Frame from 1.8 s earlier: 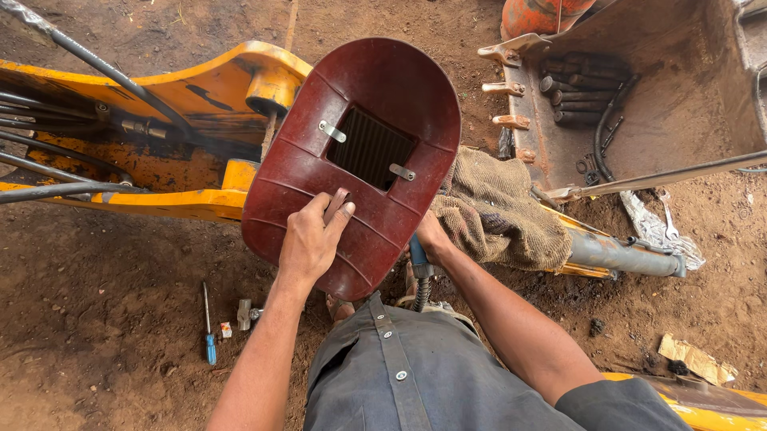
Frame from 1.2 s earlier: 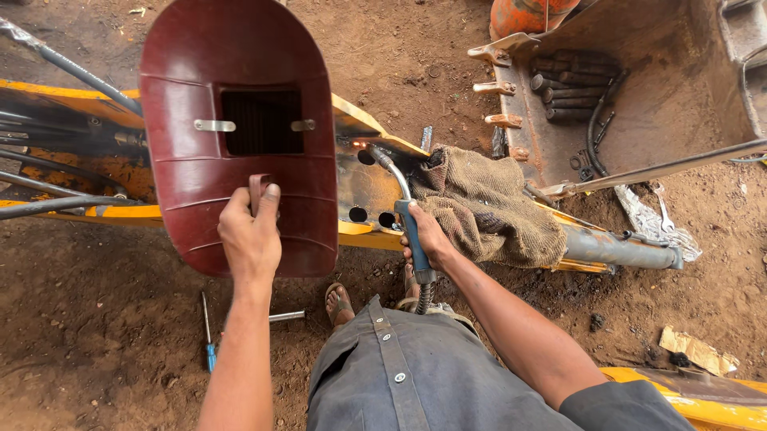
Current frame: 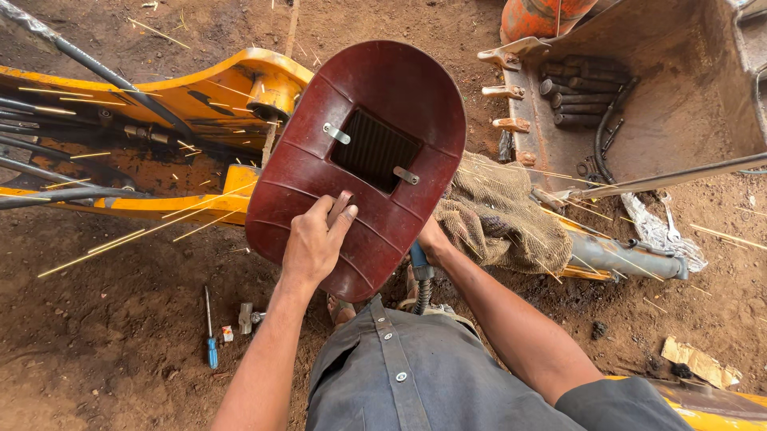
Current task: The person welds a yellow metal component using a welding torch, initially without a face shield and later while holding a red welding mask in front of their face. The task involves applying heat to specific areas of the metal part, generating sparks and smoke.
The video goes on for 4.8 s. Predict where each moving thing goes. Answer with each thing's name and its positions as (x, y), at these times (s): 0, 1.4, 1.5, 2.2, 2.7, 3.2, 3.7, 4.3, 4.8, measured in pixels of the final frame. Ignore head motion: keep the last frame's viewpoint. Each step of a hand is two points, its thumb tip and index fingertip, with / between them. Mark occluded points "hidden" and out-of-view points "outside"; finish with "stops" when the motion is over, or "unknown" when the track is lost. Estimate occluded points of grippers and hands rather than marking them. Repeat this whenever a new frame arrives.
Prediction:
dark red handheld welding shield: (356, 169) (238, 134) (243, 136) (346, 171) (350, 177) (281, 145) (240, 141) (138, 239) (162, 304)
blue-handled welding torch: (418, 256) (410, 223) (410, 223) (416, 251) (416, 255) (408, 221) (406, 220) (404, 180) (396, 178)
left hand: (352, 207)/(339, 219) (274, 177)/(273, 206) (276, 177)/(273, 209) (344, 206)/(333, 219) (348, 210)/(337, 224) (297, 185)/(295, 211) (272, 184)/(264, 217) (220, 279)/(229, 312) (242, 333)/(256, 351)
right hand: (407, 210)/(400, 218) (417, 203)/(404, 222) (416, 203)/(404, 222) (408, 203)/(398, 224) (405, 206)/(400, 215) (413, 199)/(398, 218) (411, 201)/(399, 220) (387, 160)/(392, 185) (373, 158)/(382, 183)

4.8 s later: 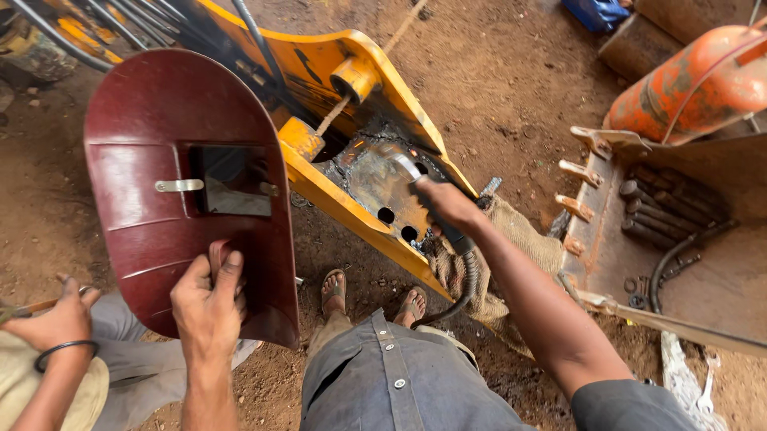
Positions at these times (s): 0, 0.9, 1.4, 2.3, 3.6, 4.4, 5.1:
dark red handheld welding shield: (194, 196) (284, 206) (232, 176) (263, 103) (290, 70) (335, 84) (358, 156)
blue-handled welding torch: (434, 206) (430, 202) (430, 222) (473, 283) (454, 246) (436, 246) (426, 278)
left hand: (236, 252)/(238, 274) (288, 238)/(278, 259) (257, 226)/(258, 244) (272, 158)/(261, 175) (301, 116)/(287, 139) (321, 121)/(307, 135) (340, 164)/(334, 160)
right hand: (421, 179)/(419, 204) (426, 182)/(424, 206) (413, 204)/(415, 223) (488, 275)/(467, 273) (447, 238)/(454, 252) (431, 239)/(435, 262) (430, 249)/(430, 245)

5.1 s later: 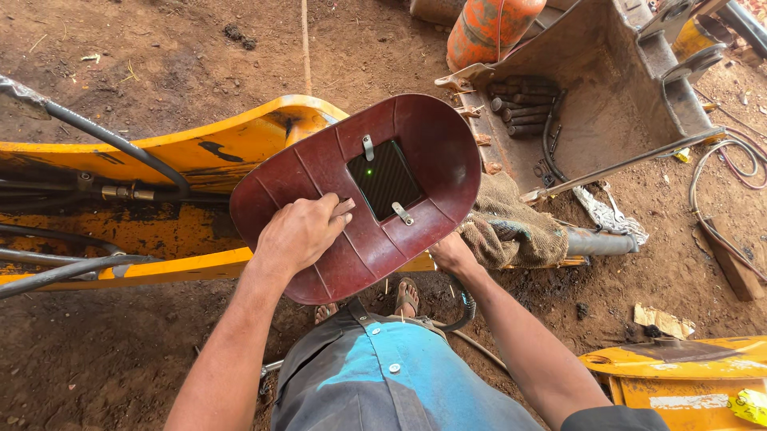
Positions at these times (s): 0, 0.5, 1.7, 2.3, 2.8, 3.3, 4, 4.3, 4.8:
dark red handheld welding shield: (356, 196) (359, 194) (292, 140) (355, 180) (362, 185) (287, 136) (336, 161) (361, 179) (357, 178)
blue-handled welding torch: (436, 256) (438, 258) (432, 225) (432, 231) (432, 237) (431, 224) (427, 223) (432, 234) (432, 231)
left hand: (348, 215)/(332, 215) (352, 214)/(332, 214) (300, 176)/(282, 191) (351, 197)/(327, 204) (358, 202)/(335, 207) (295, 167)/(280, 184) (333, 190)/(314, 197) (352, 202)/(329, 209) (350, 201)/(326, 210)
right hand: (424, 232)/(418, 229) (420, 227)/(421, 238) (427, 224)/(434, 237) (425, 223)/(430, 235) (426, 226)/(428, 228) (426, 222)/(431, 236) stops

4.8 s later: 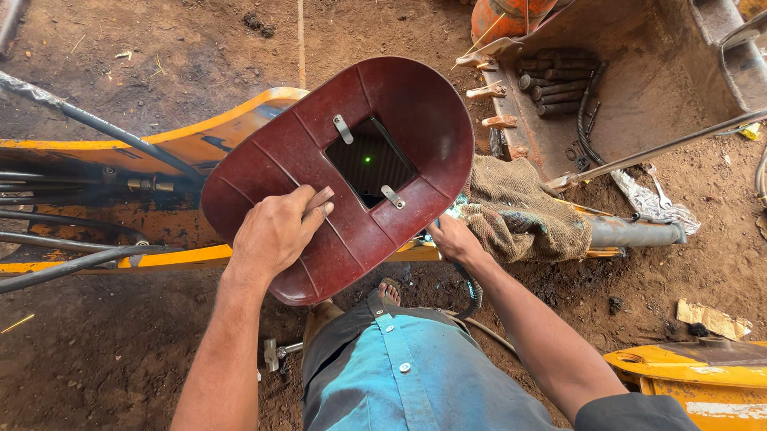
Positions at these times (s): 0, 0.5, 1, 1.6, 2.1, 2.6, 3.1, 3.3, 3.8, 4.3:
dark red handheld welding shield: (338, 178) (244, 132) (298, 150) (339, 177) (262, 140) (284, 145) (340, 177) (338, 177) (314, 160) (251, 137)
left hand: (330, 203)/(309, 212) (259, 171)/(251, 194) (297, 186)/(287, 185) (329, 203)/(308, 216) (270, 174)/(255, 191) (285, 184)/(273, 192) (329, 205)/(308, 214) (329, 204)/(307, 215) (307, 194)/(298, 189) (265, 172)/(252, 195)

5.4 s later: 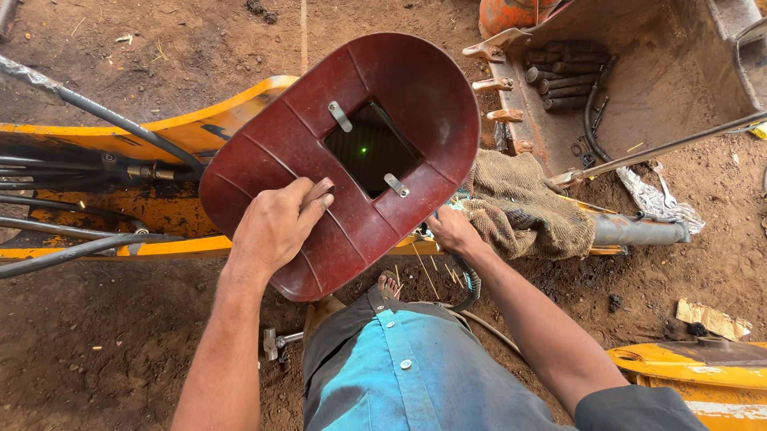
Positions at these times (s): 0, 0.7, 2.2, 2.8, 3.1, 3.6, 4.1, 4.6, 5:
dark red handheld welding shield: (340, 165) (259, 130) (312, 157) (257, 133) (305, 148) (344, 175) (282, 146) (200, 131) (191, 128)
blue-handled welding torch: (431, 218) (429, 210) (428, 209) (429, 210) (426, 209) (438, 240) (430, 215) (445, 225) (447, 221)
left hand: (329, 195)/(308, 204) (270, 166)/(256, 187) (306, 191)/(297, 188) (269, 172)/(252, 190) (299, 189)/(291, 190) (331, 206)/(308, 216) (287, 185)/(275, 183) (222, 172)/(208, 197) (210, 170)/(197, 188)
right hand: (426, 207)/(431, 217) (421, 209)/(429, 223) (422, 208)/(429, 223) (421, 207)/(429, 221) (419, 206)/(430, 223) (422, 216)/(422, 225) (421, 211)/(426, 223) (438, 221)/(435, 232) (442, 211)/(444, 224)

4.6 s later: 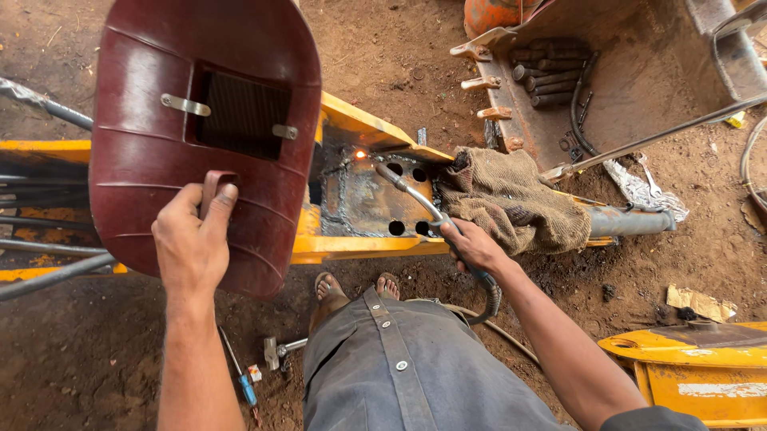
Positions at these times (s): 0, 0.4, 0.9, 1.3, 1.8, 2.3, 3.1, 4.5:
dark red handheld welding shield: (206, 141) (197, 139) (241, 142) (264, 151) (352, 163) (383, 168) (363, 131) (219, 182)
blue-handled welding torch: (447, 226) (449, 222) (460, 175) (454, 171) (448, 176) (473, 192) (460, 171) (459, 194)
left hand: (231, 182)/(216, 208) (218, 181)/(203, 199) (267, 179)/(253, 205) (293, 189)/(283, 211) (359, 193)/(345, 196) (383, 194)/(362, 211) (357, 180)/(345, 175) (273, 214)/(261, 214)
right hand: (441, 222)/(438, 234) (445, 212)/(446, 225) (461, 169)/(460, 188) (453, 159)/(455, 181) (449, 163)/(446, 181) (444, 167)/(447, 184) (461, 163)/(464, 183) (453, 189)/(459, 204)

